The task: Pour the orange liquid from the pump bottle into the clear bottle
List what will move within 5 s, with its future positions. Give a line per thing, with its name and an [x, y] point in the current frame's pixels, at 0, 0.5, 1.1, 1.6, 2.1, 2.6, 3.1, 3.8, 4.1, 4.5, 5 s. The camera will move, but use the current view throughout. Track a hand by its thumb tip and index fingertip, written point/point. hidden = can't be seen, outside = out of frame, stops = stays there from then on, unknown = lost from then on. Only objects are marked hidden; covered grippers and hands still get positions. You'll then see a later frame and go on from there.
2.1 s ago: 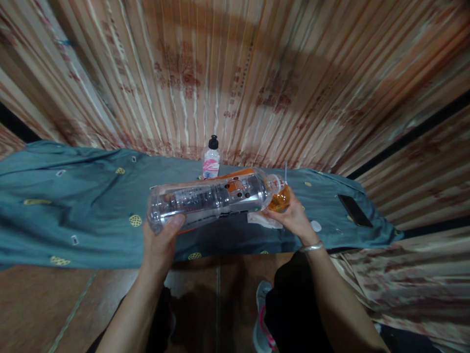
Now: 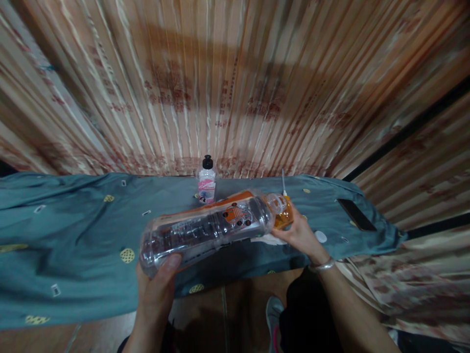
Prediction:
left hand: [179, 249]/[172, 229] [180, 244]/[171, 221] [177, 246]/[166, 221] [177, 249]/[164, 225] [175, 244]/[165, 221] [175, 245]/[163, 218] [175, 246]/[164, 221] [173, 246]/[158, 220] stops

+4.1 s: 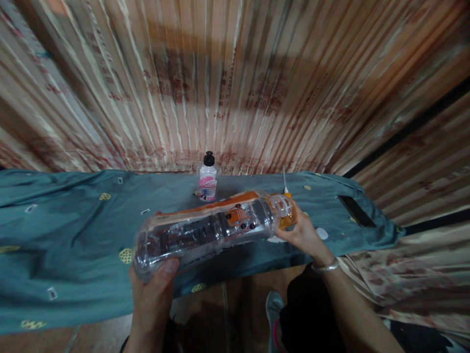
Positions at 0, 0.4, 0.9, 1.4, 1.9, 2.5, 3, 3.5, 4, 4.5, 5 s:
left hand: [176, 248]/[157, 219] [176, 247]/[159, 220] [176, 250]/[157, 220] [176, 250]/[158, 220] [177, 251]/[158, 219] [178, 251]/[158, 219] [178, 252]/[159, 222] [180, 249]/[164, 221] [179, 248]/[163, 219] [182, 247]/[169, 221] [181, 250]/[168, 222]

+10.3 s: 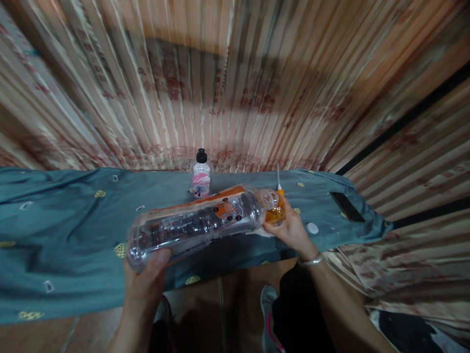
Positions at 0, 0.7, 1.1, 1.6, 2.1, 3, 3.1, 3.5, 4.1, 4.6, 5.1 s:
left hand: [171, 242]/[164, 221] [166, 245]/[157, 224] [168, 246]/[156, 221] [170, 241]/[157, 214] [170, 242]/[159, 216] [171, 241]/[159, 211] [170, 242]/[158, 212] [170, 243]/[156, 211] [171, 242]/[161, 220] [172, 242]/[159, 211] [171, 240]/[156, 210]

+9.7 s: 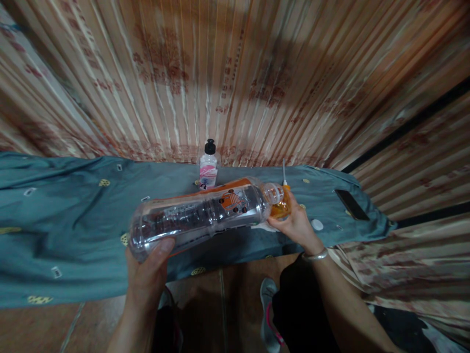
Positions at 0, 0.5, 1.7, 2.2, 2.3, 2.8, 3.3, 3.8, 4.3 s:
left hand: [176, 232]/[164, 204] [177, 231]/[164, 203] [175, 233]/[160, 203] [175, 232]/[160, 203] [175, 232]/[161, 202] [175, 232]/[160, 203] [176, 233]/[166, 209] [173, 234]/[162, 208] [170, 237]/[158, 211]

